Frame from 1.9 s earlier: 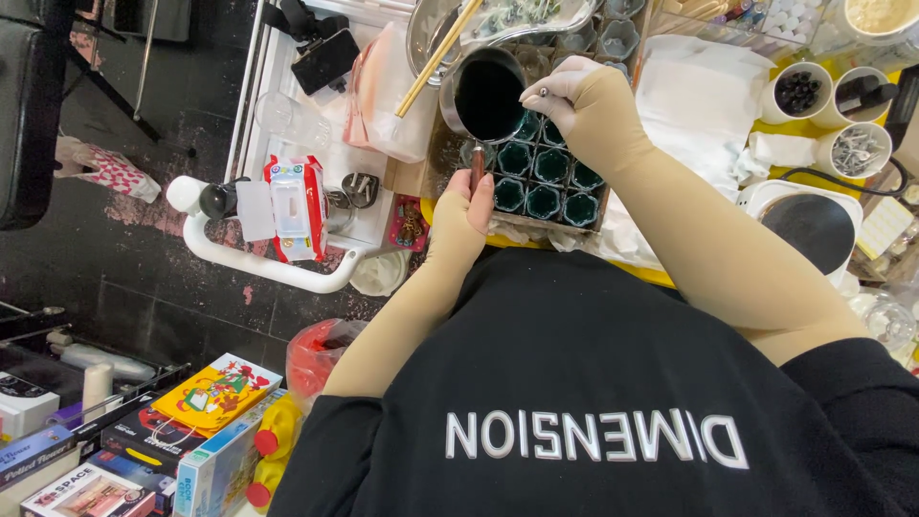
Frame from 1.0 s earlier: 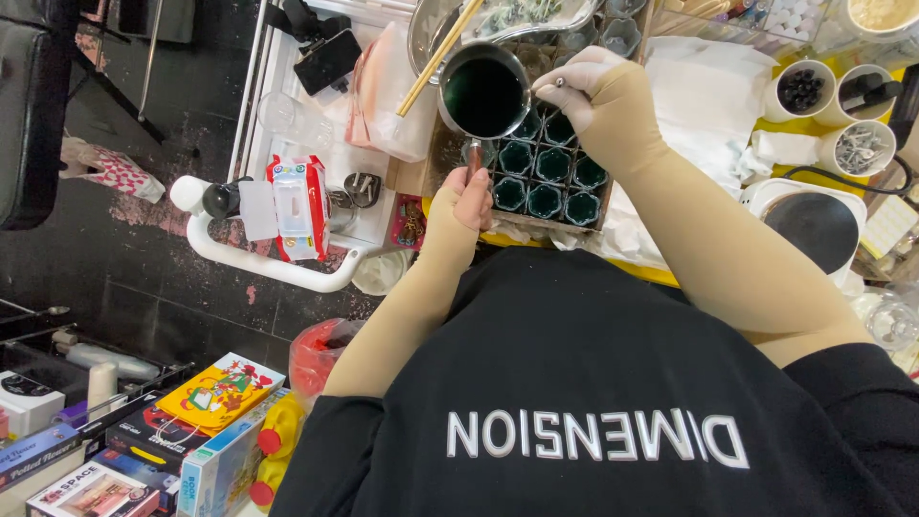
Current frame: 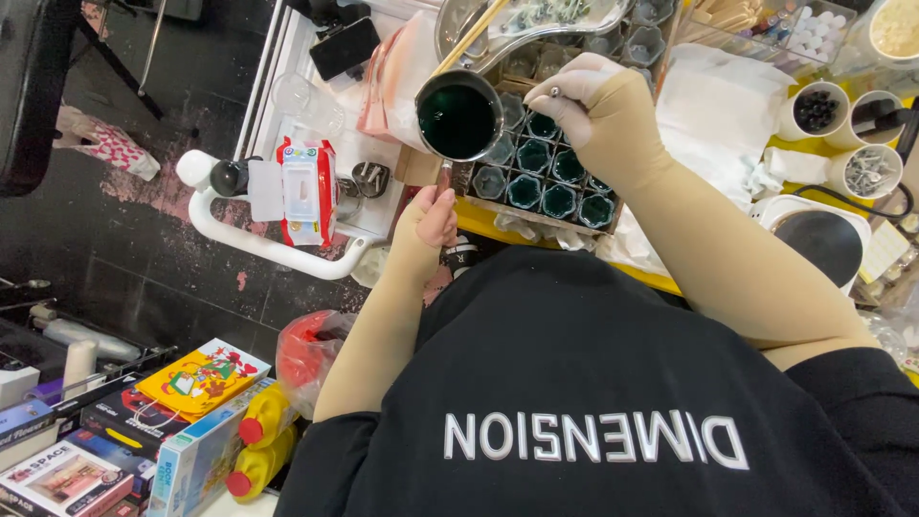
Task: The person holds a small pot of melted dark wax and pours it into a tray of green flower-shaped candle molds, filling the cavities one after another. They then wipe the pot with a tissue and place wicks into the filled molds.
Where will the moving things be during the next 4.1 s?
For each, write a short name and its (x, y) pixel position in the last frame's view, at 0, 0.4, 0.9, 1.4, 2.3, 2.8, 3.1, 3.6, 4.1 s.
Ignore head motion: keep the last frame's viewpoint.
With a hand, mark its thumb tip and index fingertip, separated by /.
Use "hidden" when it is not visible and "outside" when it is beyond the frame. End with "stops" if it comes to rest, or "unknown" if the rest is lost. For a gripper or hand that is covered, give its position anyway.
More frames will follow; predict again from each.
small steel pot with wooden handle: (458, 116) (458, 115) (465, 118) (464, 121) (464, 121) (454, 125) (456, 145) (457, 157) (460, 158)
long thin metal stirring spoon: (547, 95) (512, 118) (507, 123) (508, 122) (512, 121) (530, 120) (507, 163) (506, 176) (506, 173)
left hand: (450, 192)/(452, 204) (453, 193)/(452, 202) (459, 199)/(461, 203) (456, 200)/(458, 196) (457, 198)/(457, 195) (443, 199)/(448, 206) (442, 220)/(442, 230) (446, 232)/(446, 238) (448, 233)/(453, 228)
right hand: (538, 102)/(536, 96) (506, 128)/(504, 121) (503, 132)/(498, 127) (503, 133)/(499, 126) (508, 130)/(503, 125) (522, 129)/(519, 121) (503, 172)/(498, 165) (505, 183)/(498, 176) (502, 180)/(496, 173)

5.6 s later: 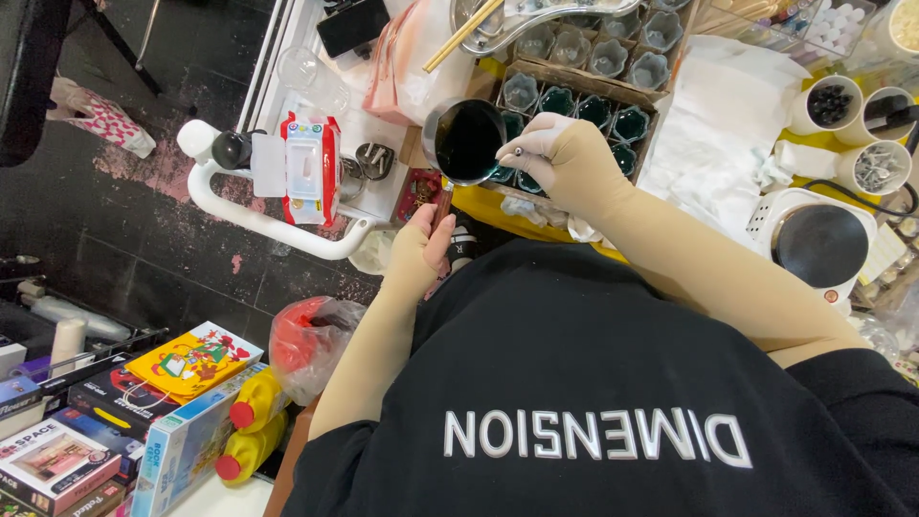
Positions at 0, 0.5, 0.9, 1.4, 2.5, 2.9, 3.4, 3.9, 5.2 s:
small steel pot with wooden handle: (465, 141) (464, 140) (464, 140) (461, 123) (459, 96) (460, 94) stops
long thin metal stirring spoon: (513, 154) (513, 155) (518, 144) (529, 132) (521, 76) stops
left hand: (451, 218)/(456, 217) (451, 218)/(456, 215) (451, 217)/(455, 219) (448, 198)/(452, 209) (473, 178)/(475, 183) (480, 179)/(477, 184) (486, 180)/(481, 177) stops
right hand: (509, 162)/(502, 153) (508, 163)/(503, 155) (514, 153)/(510, 145) (521, 142)/(520, 134) (517, 82)/(512, 76) stops

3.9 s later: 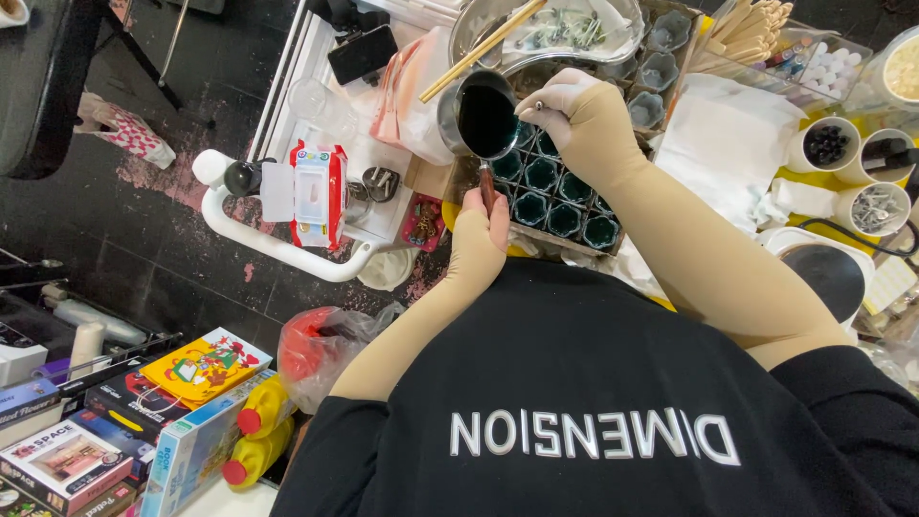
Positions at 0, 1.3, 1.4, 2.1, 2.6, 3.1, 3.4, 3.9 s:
small steel pot with wooden handle: (480, 115) (482, 113) (482, 113) (480, 109) (479, 111) (506, 116) (573, 100) (660, 74)
long thin metal stirring spoon: (533, 108) (535, 106) (535, 106) (559, 96) (566, 115) (639, 116) (742, 149) (756, 164)
left hand: (504, 200)/(499, 198) (506, 198)/(501, 196) (506, 198)/(500, 198) (485, 190)/(491, 195) (478, 194)/(483, 199) (493, 197)/(496, 204) (543, 183)/(537, 196) (623, 158)/(619, 164)
right hand: (527, 115)/(524, 108) (531, 114)/(528, 108) (531, 113)/(528, 107) (554, 100)/(549, 93) (564, 119)/(558, 114) (639, 117)/(632, 109) (765, 147)/(760, 143) (784, 164)/(776, 163)

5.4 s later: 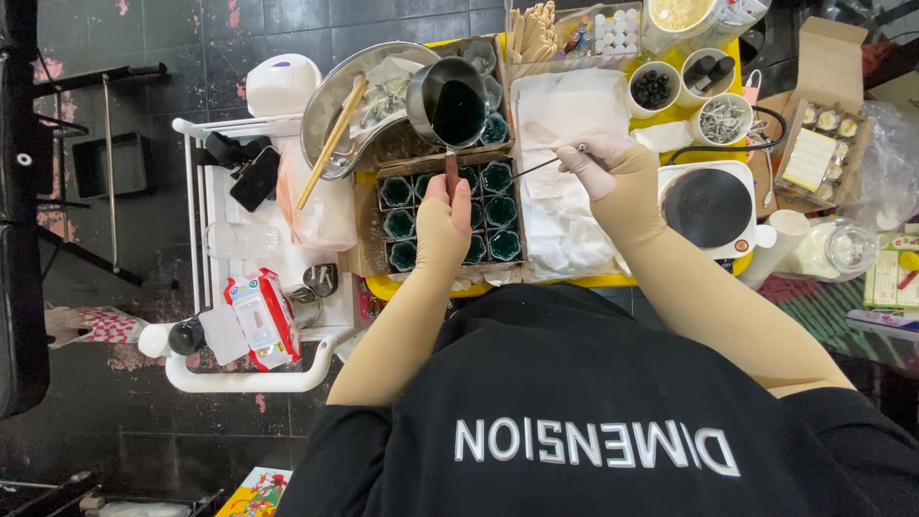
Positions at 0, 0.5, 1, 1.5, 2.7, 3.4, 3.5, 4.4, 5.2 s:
small steel pot with wooden handle: (448, 103) (443, 76) (436, 65) (436, 61) (440, 50) (441, 49) (441, 48) (437, 19) (437, 19)
left hand: (464, 182)/(459, 181) (456, 152)/(460, 158) (454, 144)/(450, 147) (455, 141)/(450, 141) (455, 133)/(450, 134) (457, 131)/(450, 132) (456, 131)/(450, 132) (448, 92)/(447, 99) (451, 94)/(443, 95)

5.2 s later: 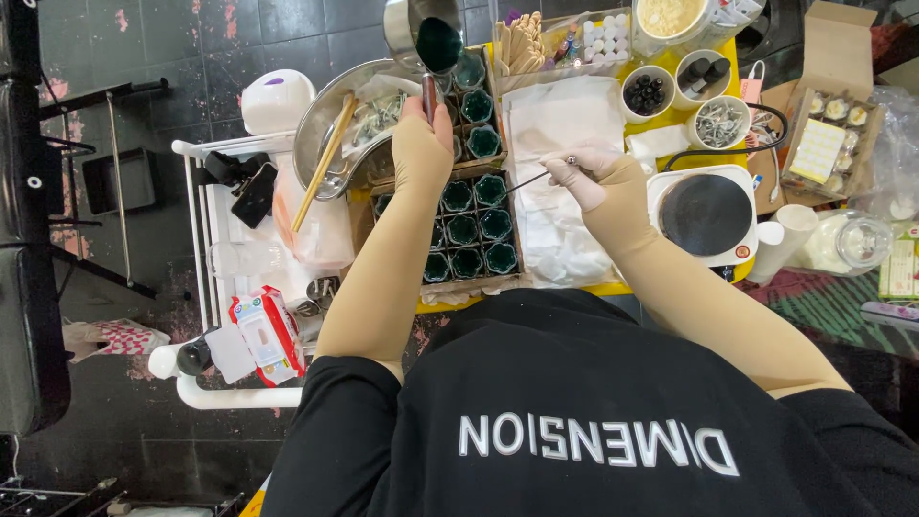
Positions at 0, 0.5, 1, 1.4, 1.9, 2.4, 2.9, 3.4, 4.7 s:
small steel pot with wooden handle: (424, 32) (422, 31) (423, 28) (423, 29) (425, 31) (433, 109) (437, 202) (443, 218) (429, 172)
long thin metal stirring spoon: (530, 180) (526, 184) (527, 184) (528, 184) (529, 185) (545, 169) (516, 223) (517, 227) (498, 178)
left hand: (440, 106)/(433, 106) (438, 104)/(432, 104) (440, 103)/(431, 101) (438, 103)/(431, 101) (439, 101)/(431, 103) (428, 193)/(432, 193) (437, 288)/(440, 280) (445, 305)/(447, 296) (444, 257)/(442, 249)
right hand: (552, 167)/(547, 169) (547, 173)/(542, 175) (548, 173)/(541, 174) (549, 172)/(544, 176) (550, 173)/(545, 175) (629, 149)/(621, 150) (542, 218)/(534, 221) (561, 223)/(552, 222) (533, 170)/(522, 168)

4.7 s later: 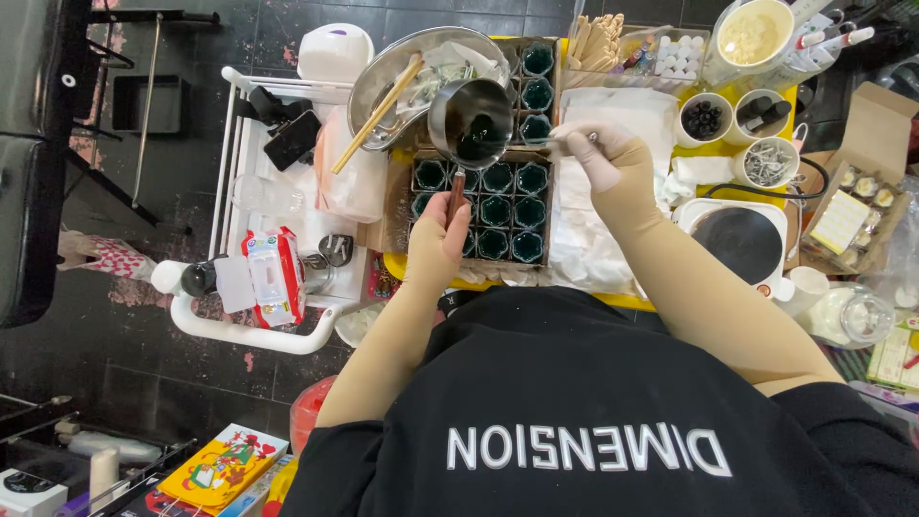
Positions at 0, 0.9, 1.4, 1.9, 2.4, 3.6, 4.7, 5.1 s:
small steel pot with wooden handle: (471, 124) (470, 126) (469, 126) (468, 118) (464, 107) (474, 88) (484, 80) (490, 83)
long thin metal stirring spoon: (537, 141) (539, 137) (538, 135) (552, 113) (548, 109) (554, 114) (559, 117) (570, 111)
left hand: (466, 209)/(465, 203) (464, 209)/(463, 202) (464, 209)/(462, 203) (470, 200)/(466, 197) (468, 191)/(463, 186) (470, 178)/(463, 167) stops
right hand: (572, 139)/(562, 136) (581, 125)/(566, 130) (582, 125)/(569, 129) (605, 110)/(592, 109) (604, 109)/(590, 107) (607, 114)/(597, 110) (614, 119)/(603, 115) (618, 117)/(606, 111)

